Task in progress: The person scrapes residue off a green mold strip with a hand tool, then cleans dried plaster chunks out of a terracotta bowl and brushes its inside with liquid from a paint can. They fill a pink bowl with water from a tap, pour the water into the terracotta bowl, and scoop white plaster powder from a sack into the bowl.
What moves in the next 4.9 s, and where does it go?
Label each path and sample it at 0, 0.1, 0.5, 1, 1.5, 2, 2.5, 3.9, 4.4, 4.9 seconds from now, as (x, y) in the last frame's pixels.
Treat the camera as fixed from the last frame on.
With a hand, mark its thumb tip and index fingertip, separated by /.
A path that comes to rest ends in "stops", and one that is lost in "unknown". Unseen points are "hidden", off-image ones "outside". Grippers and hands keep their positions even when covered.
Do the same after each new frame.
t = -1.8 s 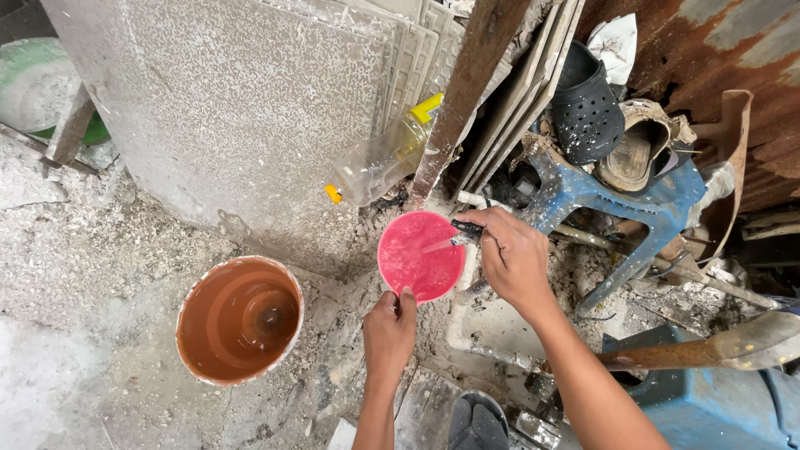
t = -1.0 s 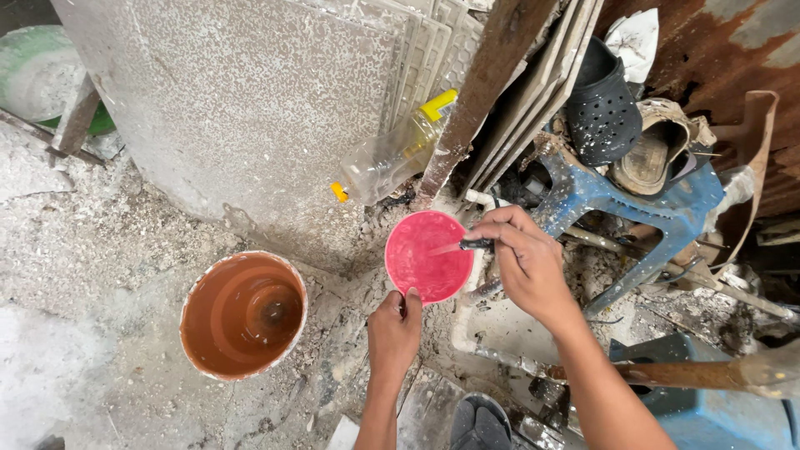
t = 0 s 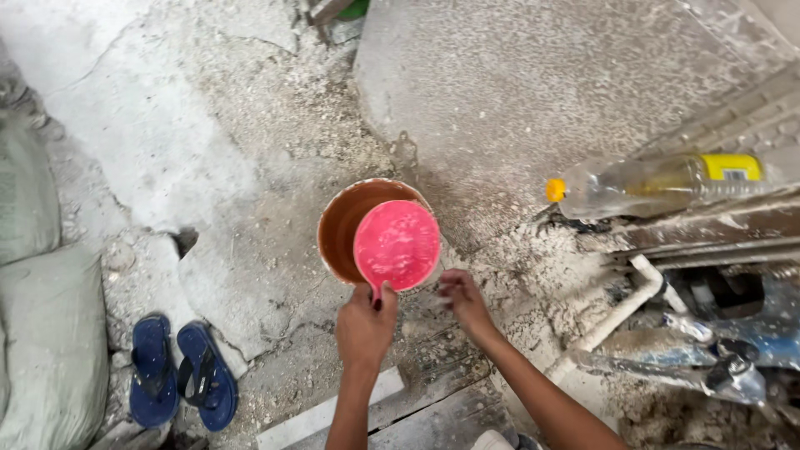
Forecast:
pink plastic water dipper: (398, 245) (370, 247) (311, 269) (289, 242) (338, 222) (586, 314) (590, 303) (606, 300) (597, 297) (591, 295)
black tap handle: (691, 329) (691, 329) (691, 329) (691, 329) (691, 329) (691, 329) (694, 322) (694, 307) stops
left hand: (387, 284)/(380, 302) (366, 288)/(357, 302) (318, 299)/(305, 316) (312, 279)/(299, 286) (356, 274)/(348, 261) (552, 351)/(540, 342) (564, 348)/(554, 339) (571, 334)/(558, 335) (566, 332)/(551, 335) (563, 329)/(543, 338)
right hand: (452, 278)/(443, 273) (431, 280)/(424, 278) (417, 274)/(409, 271) (431, 290)/(424, 281) (719, 414)/(711, 405) (691, 339)/(727, 316) (697, 310)/(699, 292) (705, 318)/(706, 298) stops

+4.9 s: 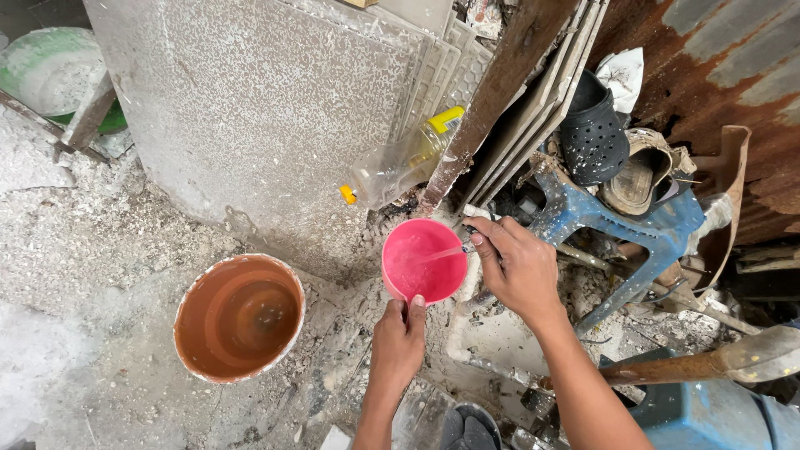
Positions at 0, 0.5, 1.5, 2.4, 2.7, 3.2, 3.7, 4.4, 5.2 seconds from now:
pink plastic water dipper: (424, 260) (421, 261) (422, 262) (360, 269) (222, 313) (143, 353) (201, 242) outside hidden
terracotta bowl: (239, 318) (239, 318) (239, 318) (239, 318) (239, 318) (239, 318) (239, 318) (239, 318) (171, 348)
black tap handle: (472, 231) (473, 231) (490, 247) (472, 244) (472, 244) (472, 244) (472, 244) hidden hidden
left hand: (417, 298)/(413, 314) (415, 300)/(411, 312) (417, 300)/(412, 316) (355, 312)/(349, 328) (248, 348)/(238, 364) (198, 384)/(188, 387) (241, 299)/(224, 276) (360, 33)/outside (70, 418)/(79, 439)
right hand: (474, 235)/(472, 220) (473, 237)/(470, 222) (514, 256)/(494, 267) (498, 357)/(477, 341) (319, 344)/(313, 332) (302, 311)/(300, 311) (406, 284)/(390, 275) (381, 314)/(364, 304) (218, 288)/(240, 297)

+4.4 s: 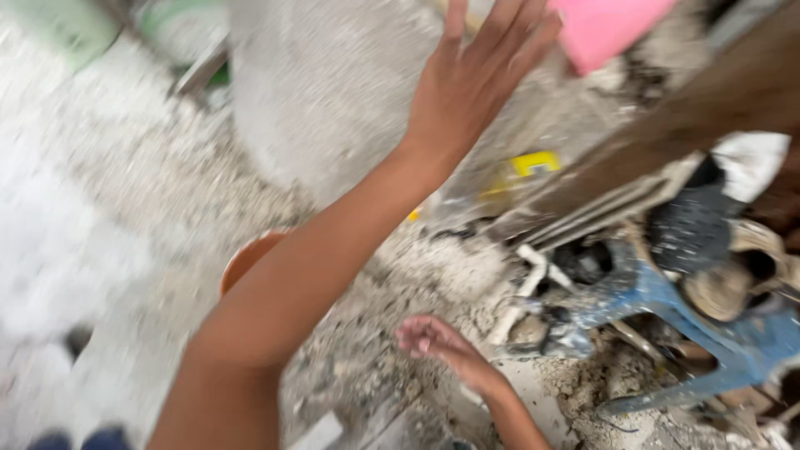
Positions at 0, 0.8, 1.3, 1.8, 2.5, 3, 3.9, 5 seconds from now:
terracotta bowl: (256, 260) (211, 309) outside hidden outside outside outside outside
left hand: (485, 65)/(541, 13) (135, 344)/(137, 365) unknown
right hand: (420, 339)/(404, 320) (280, 268)/(297, 281) outside outside outside outside outside outside

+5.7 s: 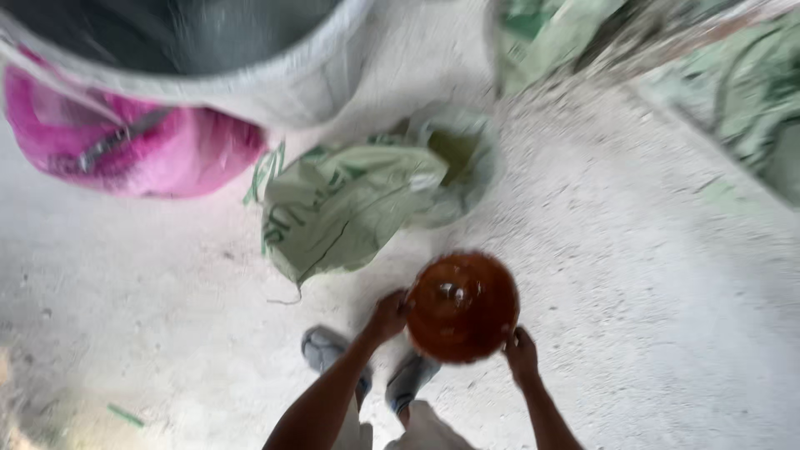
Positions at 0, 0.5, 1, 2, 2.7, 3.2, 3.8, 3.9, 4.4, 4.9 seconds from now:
terracotta bowl: (461, 307) (469, 290) stops
black-handled knife: (125, 138) (125, 138) (142, 139) (383, 181) (370, 205) (407, 149) (427, 167) (421, 162) (424, 163) (377, 239)
green APLUS plaster sack: (344, 206) (344, 206) (342, 214) (356, 214) (350, 225) stops
left hand: (423, 290)/(419, 289) (381, 313)/(375, 305) (131, 152)/(121, 138) (410, 199)/(379, 201) (379, 208)/(367, 214) (432, 154)/(418, 175) (452, 180)/(443, 195) (444, 174)/(435, 186) (445, 177)/(434, 188) (406, 229)/(402, 240)
right hand: (497, 301)/(496, 321) (489, 304)/(494, 296) (432, 215)/(442, 205) (412, 224)/(412, 220) (403, 201)/(402, 214) (409, 221)/(402, 232) (419, 215)/(411, 227) (422, 209)/(414, 221) (421, 204)/(416, 216) (416, 203)/(409, 212)

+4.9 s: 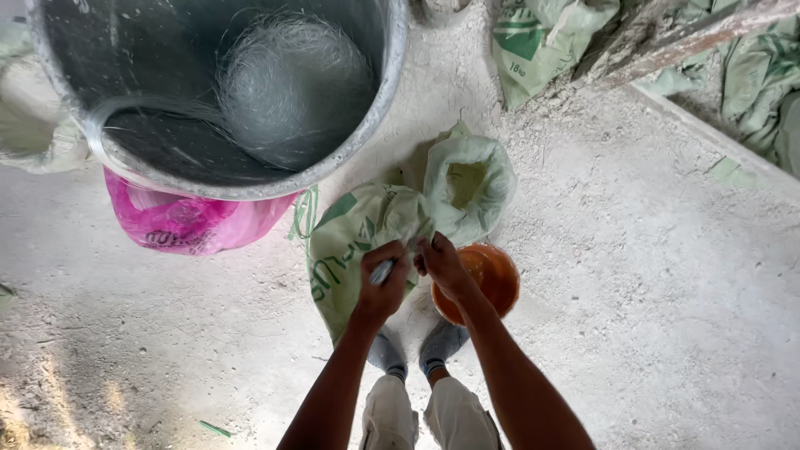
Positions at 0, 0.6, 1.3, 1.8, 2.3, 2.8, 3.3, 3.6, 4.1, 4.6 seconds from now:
black-handled knife: (388, 265) (288, 316) (332, 276) (451, 256) (429, 195) (246, 300) (193, 206) (190, 198) (183, 216) (183, 216)
green APLUS plaster sack: (365, 250) (371, 237) (375, 250) (380, 254) (384, 261) (369, 249) stops
thin sack-closing string: hidden hidden hidden (386, 297) hidden hidden hidden hidden (384, 305) outside
left hand: (411, 252)/(408, 262) (309, 326)/(304, 311) (341, 302)/(332, 289) (438, 246)/(439, 236) (409, 190)/(404, 181) (274, 298)/(265, 296) (194, 208)/(185, 195) (196, 205)/(182, 188) (255, 253)/(230, 236) (448, 374)/(434, 314)
right hand: (417, 226)/(413, 234) (403, 215)/(386, 226) (451, 258)/(443, 271) (478, 252)/(464, 253) outside (386, 351)/(413, 330) (429, 376)/(418, 373) (480, 317)/(472, 310) (362, 336)/(362, 362) outside

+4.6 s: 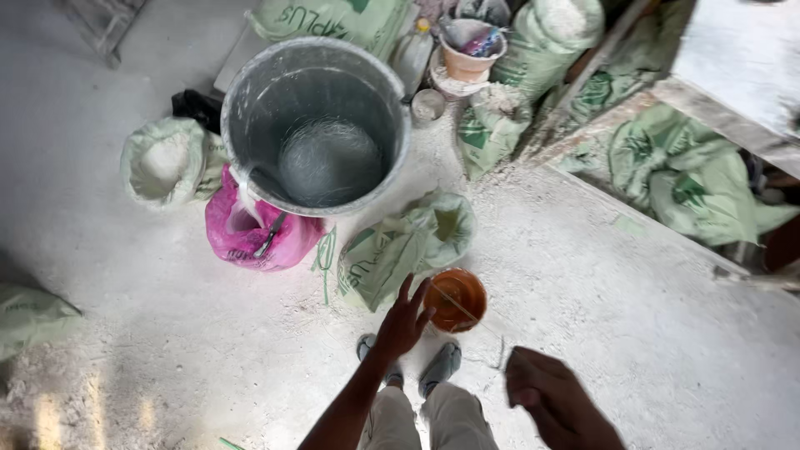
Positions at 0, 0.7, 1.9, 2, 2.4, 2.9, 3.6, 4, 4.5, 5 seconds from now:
thin sack-closing string: (469, 312) (750, 318) (607, 349) (601, 367) (531, 383) (556, 302) (630, 154) (616, 102) outside hidden
left hand: (432, 311)/(424, 280) (539, 316)/(542, 317) (603, 410)/(591, 302) (603, 432)/(584, 311) (522, 399)/(521, 382) (540, 284)/(562, 298) (635, 148)/(630, 137) (558, 151)/(553, 150) (560, 209)/(556, 209) (572, 199)/(562, 199)
right hand: (526, 368)/(524, 385) outside (607, 345)/(599, 370) (568, 320)/(559, 352) (527, 325)/(501, 347) (565, 271)/(553, 280) (620, 176)/(601, 174) (607, 100)/(605, 102) outside (633, 36)/(636, 16)

